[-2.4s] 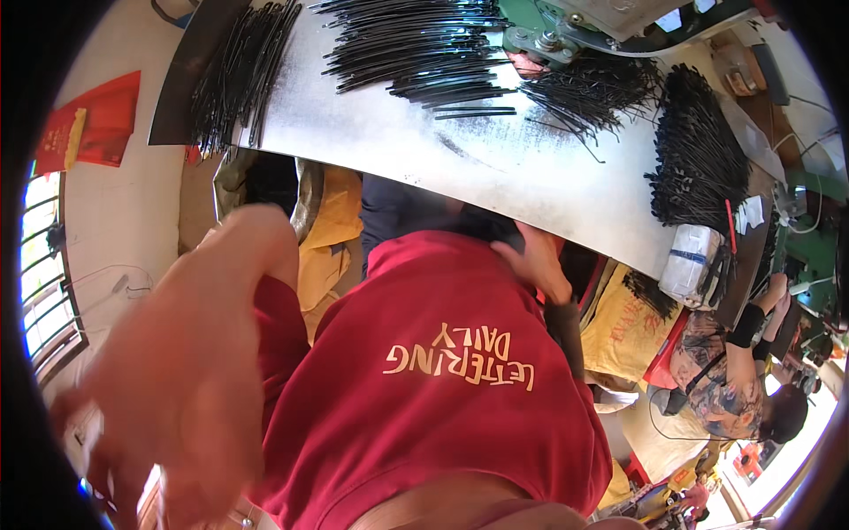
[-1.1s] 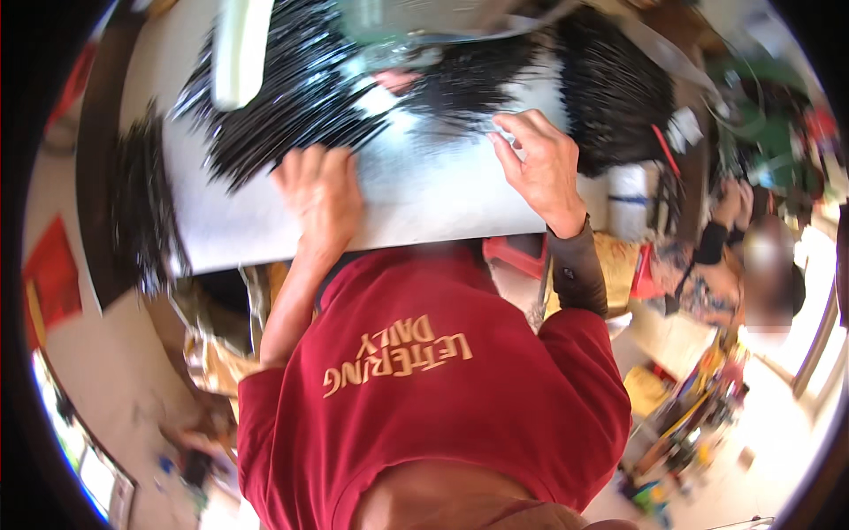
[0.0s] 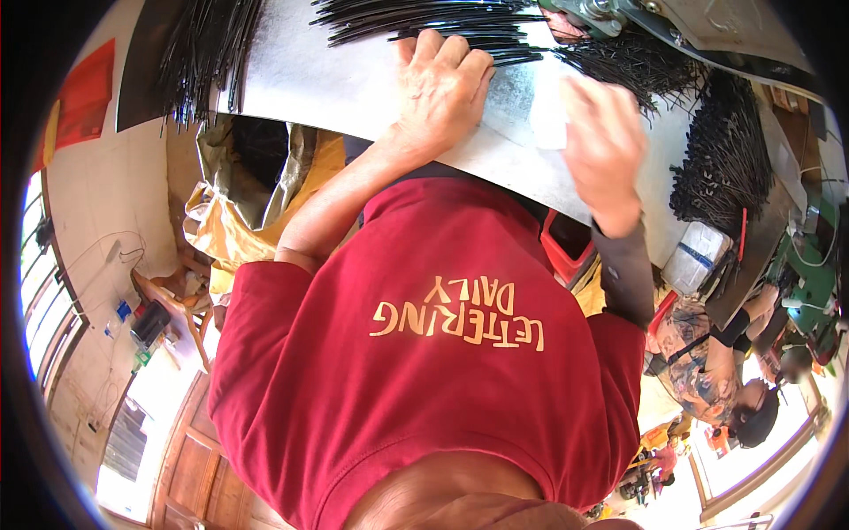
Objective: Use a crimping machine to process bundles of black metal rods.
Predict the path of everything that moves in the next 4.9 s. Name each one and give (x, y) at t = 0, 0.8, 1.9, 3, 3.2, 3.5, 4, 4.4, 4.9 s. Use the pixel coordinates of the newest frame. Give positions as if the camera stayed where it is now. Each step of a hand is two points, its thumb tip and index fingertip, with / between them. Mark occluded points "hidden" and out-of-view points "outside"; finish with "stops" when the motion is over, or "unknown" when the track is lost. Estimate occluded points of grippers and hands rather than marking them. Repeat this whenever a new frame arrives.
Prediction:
left hand: (490, 71)/(487, 64) (459, 42)/(456, 35) (262, 80)/(263, 72) (485, 61)/(492, 55) (464, 65)/(476, 55) (475, 77)/(476, 64) (479, 88)/(479, 71) (471, 95)/(474, 72) (464, 104)/(469, 88)
right hand: (575, 120)/(569, 93) (413, 179)/(397, 168) (505, 148)/(489, 129) (583, 95)/(583, 93) (580, 91)/(581, 90) (563, 86)/(567, 80) (528, 80)/(525, 66) (531, 87)/(526, 73) (535, 91)/(534, 77)

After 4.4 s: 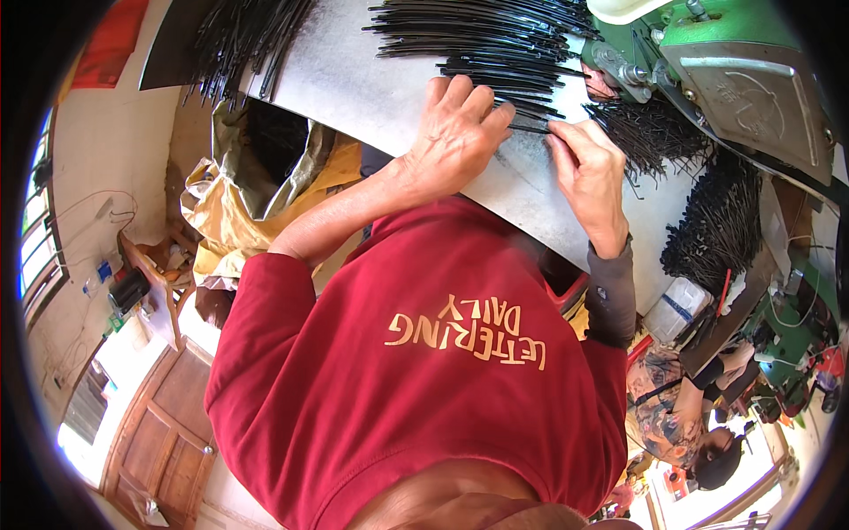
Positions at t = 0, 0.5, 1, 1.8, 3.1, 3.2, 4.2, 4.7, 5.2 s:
small bundle of black metal rods: (520, 119) (518, 128) (517, 130) (476, 116) (476, 161) (477, 162) (507, 156) (488, 145) (500, 157)
thin hooked black wire: hidden hidden hidden hidden hidden hidden (574, 152) (586, 192) (573, 163)
left hand: (503, 135)/(510, 114) (494, 142)/(503, 129) (486, 148)/(496, 131) (450, 125)/(461, 103) (444, 141)/(476, 114) (451, 144)/(485, 118) (491, 140)/(513, 123) (489, 121)/(495, 111) (494, 147)/(496, 124)
right hand: (559, 138)/(558, 124) (562, 142)/(564, 129) (556, 155)/(558, 147) (565, 128)/(565, 121) (584, 136)/(588, 115) (579, 136)/(579, 118) (557, 140)/(561, 133) (561, 176)/(564, 171) (550, 147)/(551, 134)

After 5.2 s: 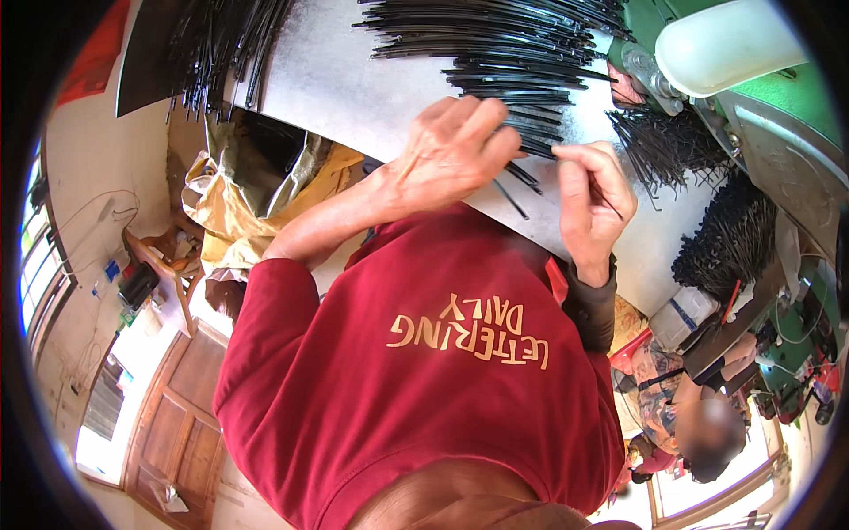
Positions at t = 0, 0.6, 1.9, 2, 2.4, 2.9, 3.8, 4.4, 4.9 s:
small bundle of black metal rods: (512, 172) (513, 139) (505, 138) (505, 140) (505, 144) (509, 147) (506, 137) (504, 137) (500, 140)
thin hooked black wire: (592, 183) hidden hidden hidden hidden hidden (600, 136) (606, 129) (602, 152)
left hand: (506, 158)/(508, 136) (477, 120)/(511, 102) (469, 135)/(490, 112) (465, 126)/(497, 103) (470, 129)/(494, 107) (475, 139)/(498, 121) (486, 117)/(502, 84) (471, 122)/(485, 95) (460, 125)/(474, 100)
right hand: (567, 162)/(570, 149) (577, 120)/(579, 103) (568, 128)/(574, 117) (571, 130)/(575, 117) (571, 135)/(573, 130) (585, 146)/(588, 129) (591, 104)/(593, 88) (603, 110)/(600, 89) (568, 118)/(571, 108)

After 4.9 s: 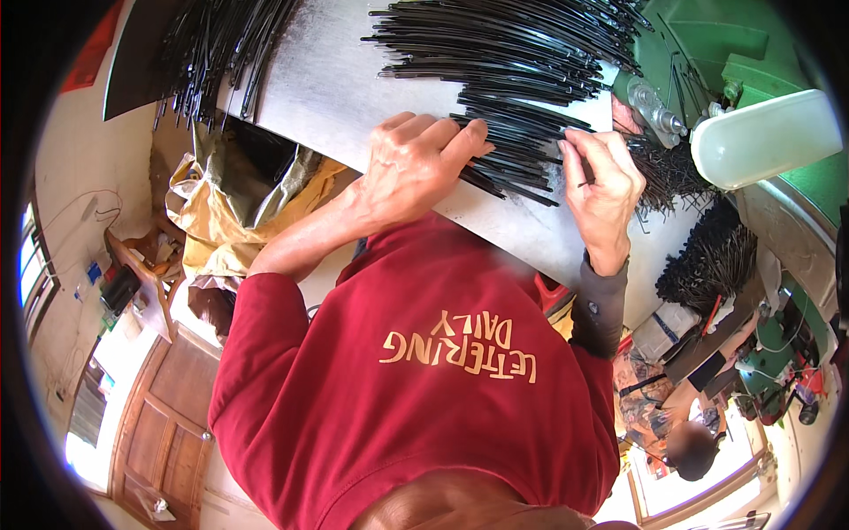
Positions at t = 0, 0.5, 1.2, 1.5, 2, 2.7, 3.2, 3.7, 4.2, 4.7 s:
small bundle of black metal rods: (504, 167) (520, 167) (503, 160) (392, 73) (435, 187) (497, 137) (500, 119) (480, 173) (525, 190) (522, 238)
thin hooked black wire: (600, 182) (595, 212) (596, 206) (606, 207) hidden hidden hidden hidden hidden hidden
left hand: (465, 148)/(481, 125) (486, 151)/(528, 136) (488, 155)/(511, 153) (424, 54)/(440, 78) (474, 164)/(490, 178) (483, 106)/(520, 132) (501, 64)/(510, 60) (507, 163)/(480, 174) (524, 189)/(507, 198) (554, 226)/(536, 241)
right hand: (569, 145)/(573, 136) (554, 168)/(565, 165) (558, 165)/(556, 167) (571, 162)/(570, 161) (463, 189)/(471, 159) (501, 168)/(514, 139) (520, 161)/(530, 160) (526, 180)/(544, 181) (570, 204)/(594, 205) (577, 196)/(562, 198)

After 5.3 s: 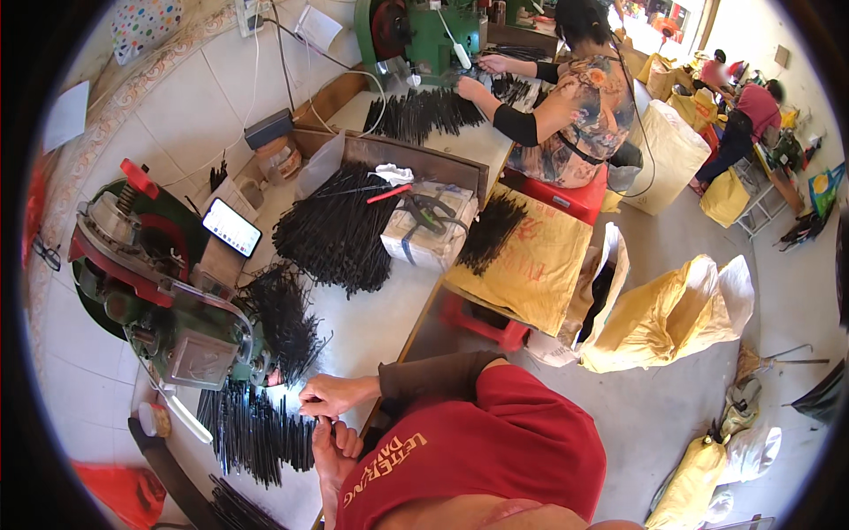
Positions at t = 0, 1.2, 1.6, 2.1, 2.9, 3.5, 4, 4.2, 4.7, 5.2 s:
small bundle of black metal rods: (333, 432) (315, 428) (313, 434) (312, 445) (265, 421) (261, 400) (262, 392) (262, 392) (262, 391) (251, 373)
thin hooked black wire: hidden (292, 401) (288, 409) (279, 405) (266, 400) (264, 390) (260, 384) (259, 384) (260, 385) (251, 373)
single black metal rod: hidden hidden hidden hidden (260, 407) (257, 387) (258, 379) (258, 381) (259, 381) (253, 367)
left hand: (318, 418)/(332, 424) (298, 416)/(314, 419) (295, 422)/(309, 427) (293, 434)/(308, 436) (260, 412)/(271, 407) (258, 388)/(268, 387) (260, 381)/(271, 379) (259, 382)/(270, 379) (261, 382)/(270, 381) (256, 365)/(265, 370)
right hand: (301, 413)/(320, 409) (292, 412)/(301, 407) (290, 416)/(298, 414) (296, 411)/(288, 388) (284, 391)/(284, 393) (281, 383)/(281, 385) (278, 378)/(277, 379) (277, 379)/(277, 378) (278, 379)/(277, 376) (269, 363)/(271, 363)

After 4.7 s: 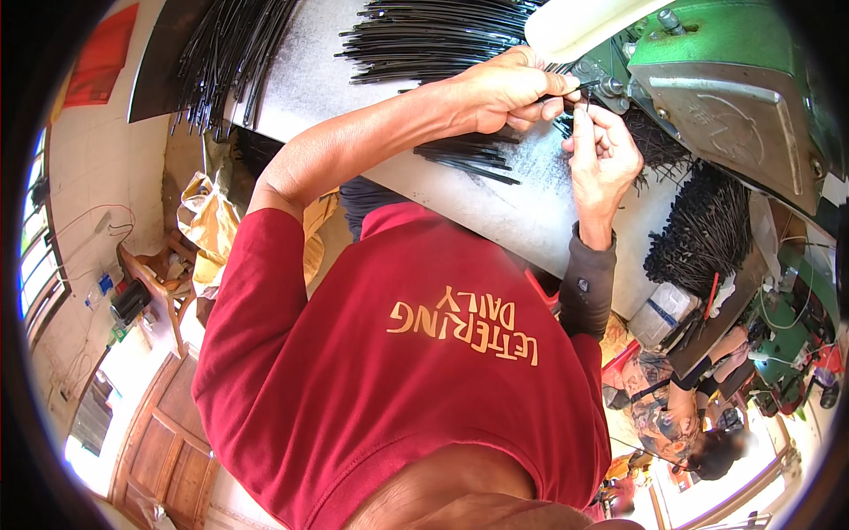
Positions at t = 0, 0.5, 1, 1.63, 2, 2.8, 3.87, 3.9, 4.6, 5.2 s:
small bundle of black metal rods: (557, 77) (593, 66) (601, 63) (579, 76) (557, 157) (544, 107) (560, 72) (559, 71) (584, 71) (596, 73)
thin hooked black wire: (588, 103) (615, 100) (619, 98) (608, 97) (594, 175) (554, 205) stops
thin hooked black wire: hidden hidden hidden hidden hidden (590, 160) (582, 108) (583, 108) (606, 102) (619, 101)
single black metal rod: (584, 86) (612, 88) (616, 87) (589, 140) (574, 167) (545, 162) stops
left hand: (577, 83)/(579, 102) (610, 87)/(600, 100) (615, 83)/(607, 97) (591, 90)/(581, 107) (550, 161)/(546, 153) (554, 124)/(549, 122) (581, 90)/(577, 109) (581, 90)/(577, 109) (603, 95)/(591, 108) (619, 91)/(608, 110)
right hand: (578, 113)/(580, 109) (608, 110)/(603, 104) (606, 108)/(605, 103) (606, 102)/(586, 103) (591, 175)/(599, 158) (598, 166)/(602, 166) (577, 120)/(580, 114) (577, 120)/(581, 113) (602, 112)/(603, 106) (612, 108)/(614, 105)

